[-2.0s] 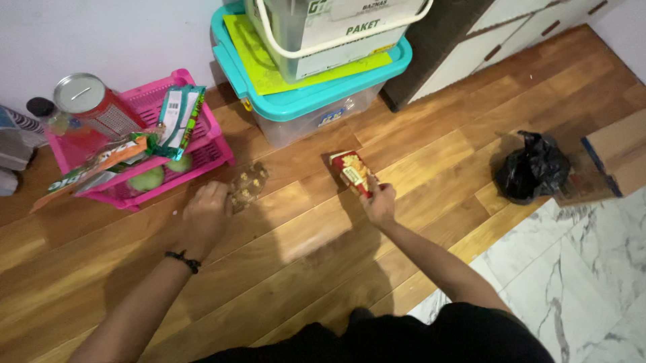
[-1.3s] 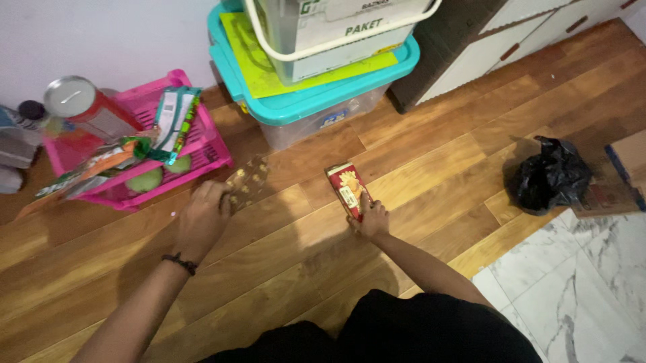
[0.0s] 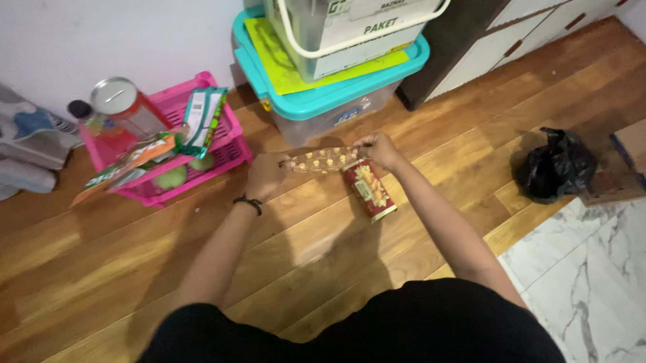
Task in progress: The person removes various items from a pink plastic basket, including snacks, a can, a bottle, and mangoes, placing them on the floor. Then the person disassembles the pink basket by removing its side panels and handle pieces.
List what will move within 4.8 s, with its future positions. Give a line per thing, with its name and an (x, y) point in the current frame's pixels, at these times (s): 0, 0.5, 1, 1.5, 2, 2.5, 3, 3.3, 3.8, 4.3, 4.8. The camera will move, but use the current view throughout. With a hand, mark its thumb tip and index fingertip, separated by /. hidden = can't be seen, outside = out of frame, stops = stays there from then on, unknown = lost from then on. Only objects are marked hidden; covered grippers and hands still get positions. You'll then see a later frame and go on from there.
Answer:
clear packet of small snacks: (323, 160) (334, 152) (330, 155) (335, 160) stops
orange and green vegetable crackers bag: (126, 166) (126, 166) (126, 166) (126, 166) (152, 147) (150, 151) (144, 132) (197, 149) (252, 175) (289, 180) (348, 175)
left hand: (289, 165)/(289, 163) (310, 158)/(312, 157) (308, 162)/(306, 159) (295, 169)/(291, 163) (154, 148)/(143, 144) (117, 150)/(117, 150) (90, 116)/(93, 113) (160, 128)/(175, 132) (225, 131)/(233, 137) (238, 163)/(232, 163) (308, 151)/(308, 159)
right hand: (358, 152)/(355, 147) (395, 159)/(396, 155) (390, 168)/(390, 163) (369, 160)/(370, 155) (295, 172)/(292, 164) (265, 177)/(270, 173) (242, 173)/(239, 167) (210, 225)/(216, 164) (259, 174)/(258, 154) (315, 162)/(308, 148) (390, 156)/(380, 159)

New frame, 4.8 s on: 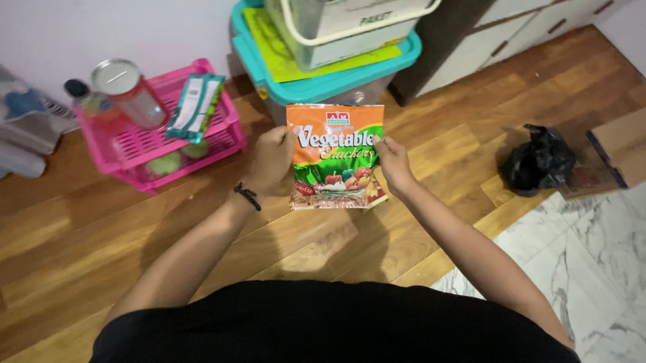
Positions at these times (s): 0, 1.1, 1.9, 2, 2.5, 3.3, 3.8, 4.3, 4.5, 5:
red biscuit packet: (376, 190) hidden (367, 181) (367, 181) (370, 176) (377, 185) stops
orange and green vegetable crackers bag: (335, 156) (386, 174) (412, 170) (408, 172) (401, 169) (418, 175) stops
pink two-tier plastic basket: (161, 127) (161, 127) (161, 127) (161, 127) (161, 127) (161, 127) (161, 127) (174, 126) (172, 128) (197, 147)
left hand: (296, 131)/(297, 140) (402, 117)/(400, 119) (376, 181)/(359, 162) (377, 180)/(358, 161) (378, 178)/(362, 157) (266, 173)/(252, 157) (135, 152)/(113, 143) (115, 155)/(101, 147) (109, 153)/(105, 156) (144, 181)/(138, 185)
right hand: (374, 138)/(366, 142) (402, 169)/(398, 162) (429, 157)/(429, 154) (424, 156)/(429, 152) (428, 150)/(439, 144) (343, 142)/(348, 140) (256, 133)/(262, 131) (235, 120)/(241, 105) (238, 126)/(245, 109) (262, 145)/(267, 127)

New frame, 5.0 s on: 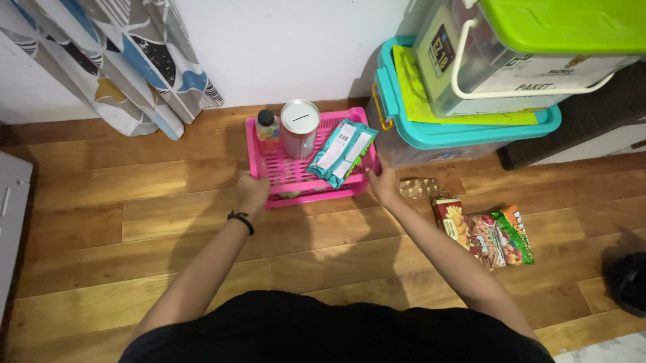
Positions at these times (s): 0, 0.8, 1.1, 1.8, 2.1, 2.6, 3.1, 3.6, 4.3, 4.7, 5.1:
teal and green snack packets: (343, 152) (342, 154) (335, 161) (405, 203) (427, 212) (459, 220) (497, 214) (454, 216) (460, 219) stops
left hand: (263, 175)/(256, 177) (255, 148)/(228, 130) (286, 146)/(278, 129) (390, 196)/(392, 187) (409, 198)/(406, 191) (427, 208)/(420, 197) (411, 210)/(407, 199) (397, 205)/(395, 196) (386, 199)/(385, 190) (359, 188)/(355, 183) (288, 152)/(282, 149)
right hand: (367, 169)/(377, 153) (362, 167)/(353, 158) (363, 159)/(355, 150) (423, 192)/(422, 191) (450, 215)/(455, 192) (493, 223)/(494, 216) (522, 208)/(518, 204) (476, 201)/(476, 201) (488, 198)/(485, 193) (434, 183)/(433, 179) (356, 161)/(364, 141)

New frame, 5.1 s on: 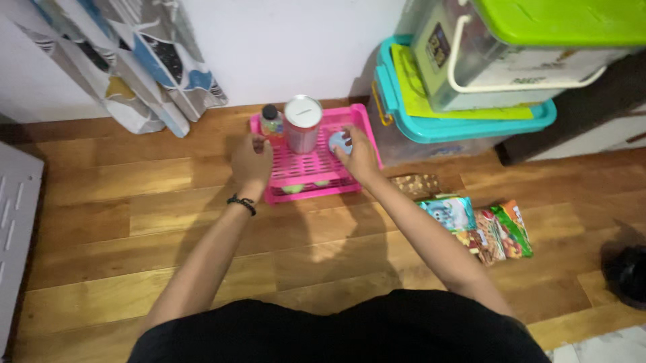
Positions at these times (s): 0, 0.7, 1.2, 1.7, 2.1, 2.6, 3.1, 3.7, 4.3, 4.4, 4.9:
red can with slotted silver lid: (303, 124) (303, 111) (353, 148) (397, 184) (437, 213) (536, 185) (511, 185) (504, 185) (500, 189) stops
left hand: (268, 140)/(263, 138) (258, 127)/(253, 126) (331, 144)/(321, 120) (406, 202)/(398, 148) (422, 227)/(426, 181) (407, 191)/(405, 174) (418, 186)/(418, 159) (412, 185)/(412, 160) (383, 168)/(376, 152) (367, 163)/(361, 150) (347, 158)/(343, 140)
right hand: (336, 151)/(344, 132) (286, 123)/(337, 85) (342, 165)/(398, 111) (399, 206)/(439, 152) (441, 232)/(453, 185) (531, 189)/(578, 168) (506, 187)/(540, 170) (503, 182)/(536, 172) (501, 172)/(511, 168) (484, 172)/(491, 167) (408, 180)/(411, 169)

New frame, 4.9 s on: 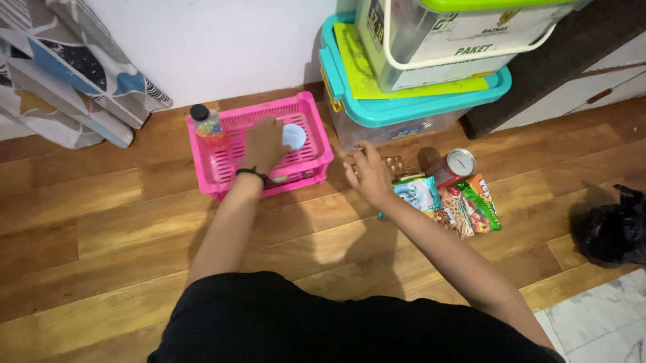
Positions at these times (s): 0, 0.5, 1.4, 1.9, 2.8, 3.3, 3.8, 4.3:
teal and green snack packets: (412, 198) (412, 198) (412, 198) (412, 198) (434, 198) (424, 198) (429, 194) (428, 194)
small jar with light blue lid: (292, 137) (291, 137) (393, 184) (359, 204) (365, 203) (381, 202) (384, 193) (398, 184)
left hand: (287, 148)/(280, 129) (290, 154)/(288, 122) (399, 203)/(402, 159) (368, 220)/(358, 194) (373, 217)/(361, 189) (387, 216)/(375, 187) (392, 204)/(381, 176) (403, 191)/(396, 165)
right hand: (347, 166)/(350, 154) (352, 173)/(354, 164) (399, 178)/(391, 167) (433, 210)/(440, 201) (449, 211)/(455, 202) (429, 225)/(464, 219) (421, 214)/(427, 193) (430, 210)/(440, 192)

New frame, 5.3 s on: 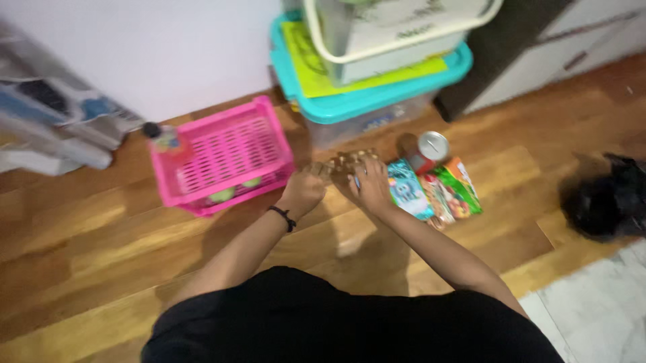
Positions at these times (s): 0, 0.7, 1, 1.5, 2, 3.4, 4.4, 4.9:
clear bottle with black cap: (167, 140) (167, 140) (161, 146) (155, 145) (256, 133) (384, 220) (374, 217) hidden
pink two-tier plastic basket: (221, 157) (221, 157) (225, 164) (234, 168) (219, 168) stops
left hand: (321, 188)/(321, 173) (117, 166)/(85, 144) (159, 160)/(117, 126) (155, 158)/(125, 135) (252, 152)/(228, 117) (300, 205)/(307, 180) (257, 210)/(252, 188) (194, 186)/(182, 162)
right hand: (350, 178)/(355, 164) (242, 165)/(242, 145) (268, 164)/(281, 146) (283, 171)/(294, 164) (308, 162)/(312, 153) (387, 224)/(390, 209) (382, 214)/(382, 193) (336, 204)/(339, 181)

